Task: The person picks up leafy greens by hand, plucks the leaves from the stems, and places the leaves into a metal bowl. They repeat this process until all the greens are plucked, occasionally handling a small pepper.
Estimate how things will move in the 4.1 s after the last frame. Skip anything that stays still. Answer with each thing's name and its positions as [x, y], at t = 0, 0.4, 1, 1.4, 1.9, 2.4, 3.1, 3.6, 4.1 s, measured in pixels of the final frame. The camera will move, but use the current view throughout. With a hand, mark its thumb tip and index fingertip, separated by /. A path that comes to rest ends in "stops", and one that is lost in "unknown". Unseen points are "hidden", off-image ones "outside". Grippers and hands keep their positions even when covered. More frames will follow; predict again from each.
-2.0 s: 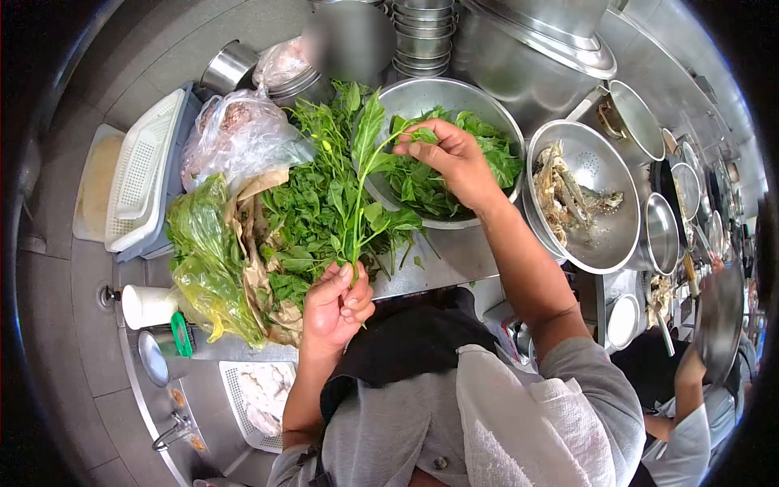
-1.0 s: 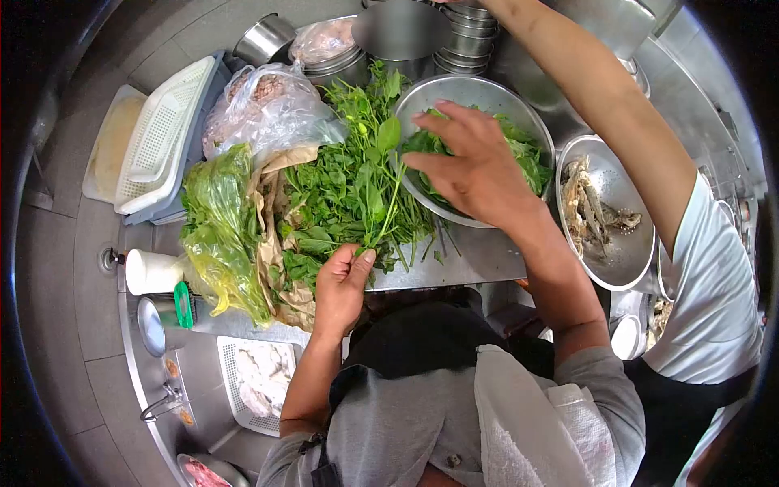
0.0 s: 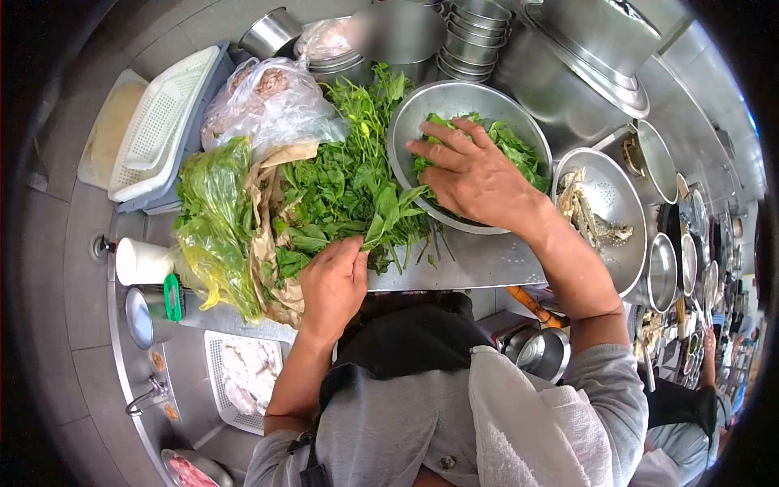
sprig of leafy green stems: [387, 217] [395, 209] [410, 202] [421, 236] hidden hidden hidden hidden hidden
bunch of long leafy green stems: hidden hidden hidden hidden hidden [303, 253] [298, 236] [292, 239] [263, 195]
left hand: [363, 253]/[359, 240] [374, 244]/[371, 236] [393, 229]/[393, 215] [409, 250]/[412, 235] [382, 206]/[363, 178] [311, 270]/[307, 275] [296, 272]/[291, 272] [281, 285]/[267, 262] [269, 269]/[268, 258]
right hand: [439, 190]/[430, 177] [484, 143]/[482, 130] [499, 150]/[497, 141] [442, 232]/[437, 222] [434, 187]/[424, 169] [329, 245]/[330, 240] [339, 201]/[343, 196] [348, 173]/[346, 161] [350, 208]/[342, 174]

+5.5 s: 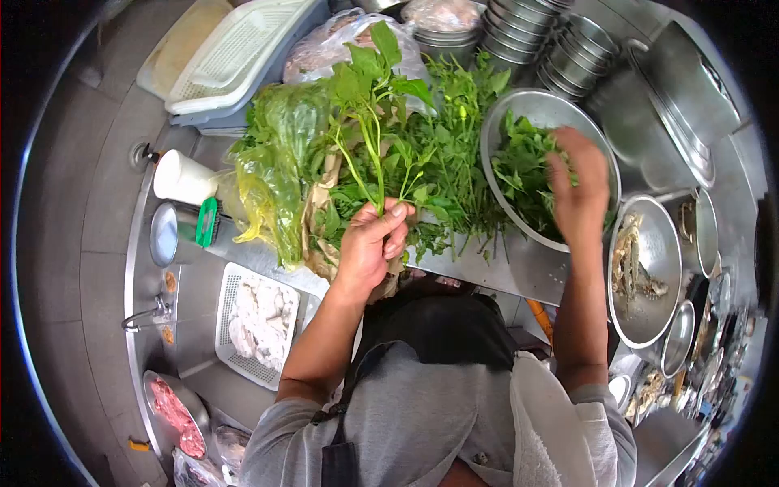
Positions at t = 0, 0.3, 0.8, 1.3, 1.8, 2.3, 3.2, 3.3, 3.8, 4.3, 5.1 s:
bunch of long leafy green stems: [374, 140] [411, 145] [401, 150] [382, 141] [418, 145] [398, 129] [391, 126] [397, 114] [436, 126] [473, 125] [432, 115]
large metal bowl of leaves: [550, 169] [550, 169] [550, 169] [550, 169] [550, 169] [550, 169] [550, 169] [550, 169] [550, 169] [533, 222] [532, 220]
left hand: [398, 203]/[406, 210] [415, 215]/[423, 223] [411, 219]/[414, 222] [386, 223]/[386, 224] [394, 229]/[402, 237] [392, 203]/[400, 213] [398, 191]/[410, 197] [411, 185]/[422, 189] [424, 202]/[433, 208] [457, 195]/[463, 199] [413, 171]/[404, 151]
right hand: [552, 157]/[555, 134] [461, 197]/[451, 185] [444, 216]/[436, 214] [418, 209]/[419, 195] [453, 211]/[458, 195] [552, 221]/[560, 204] [541, 211]/[551, 194] [497, 200]/[506, 179] [524, 200]/[519, 203] [474, 285]/[475, 256] [474, 275]/[476, 245]

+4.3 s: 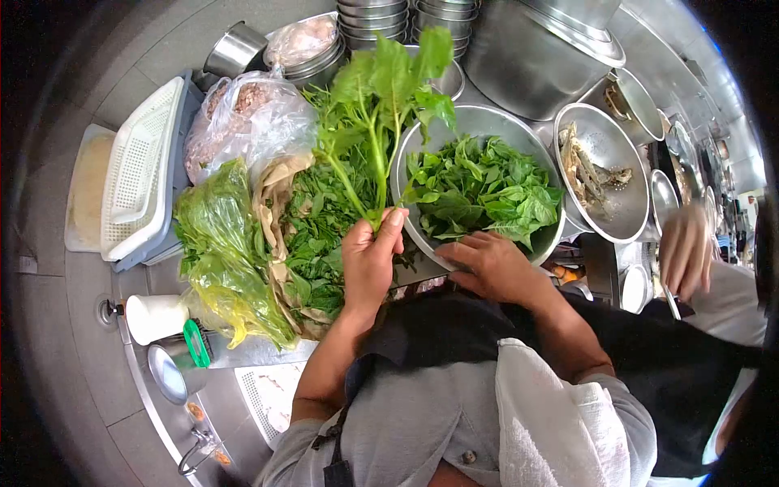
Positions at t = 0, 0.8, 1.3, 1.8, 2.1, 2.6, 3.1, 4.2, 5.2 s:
bunch of long leafy green stems: [377, 140] [337, 148] [359, 141] [357, 154] [353, 146] [366, 167] [344, 191] [406, 188] [405, 183]
left hand: [396, 214]/[404, 212] [347, 210]/[330, 194] [372, 229]/[365, 213] [356, 238]/[357, 220] [350, 238]/[337, 216] [327, 269]/[315, 250] [287, 285]/[277, 269] [374, 266]/[358, 250] [357, 245]/[344, 229]
right hand: [455, 279]/[443, 253] [451, 271]/[438, 245] [427, 172]/[437, 157] [411, 159]/[401, 158] [492, 141]/[487, 123] [407, 167]/[397, 156] [393, 208]/[387, 199] [458, 161]/[446, 139] [470, 187]/[468, 169]

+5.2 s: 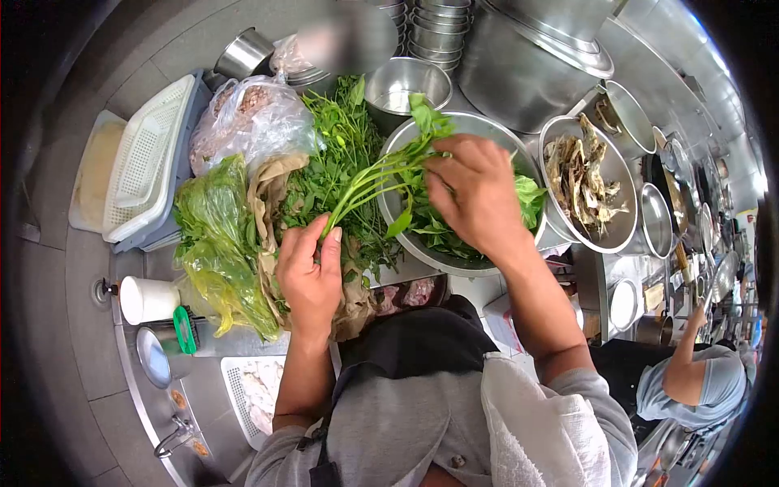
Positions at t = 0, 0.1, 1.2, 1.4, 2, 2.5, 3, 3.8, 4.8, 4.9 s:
bunch of long leafy green stems: [380, 177] [387, 176] [402, 198] [399, 191] [393, 185] [403, 192] [416, 204] [412, 184] [391, 174] [389, 176]
left hand: [334, 233]/[324, 218] [338, 235]/[327, 220] [347, 243]/[342, 234] [347, 241]/[349, 236] [352, 241]/[353, 233] [367, 242]/[360, 230] [389, 256]/[385, 247] [384, 241]/[380, 236] [370, 250]/[363, 242] [371, 253]/[363, 245]
right hand: [439, 181]/[436, 164] [436, 181]/[432, 168] [453, 191]/[452, 176] [504, 151]/[508, 144] [478, 154]/[477, 137] [439, 182]/[438, 171] [446, 187]/[447, 174] [478, 208]/[479, 191] [456, 221]/[444, 210] [463, 215]/[453, 204]

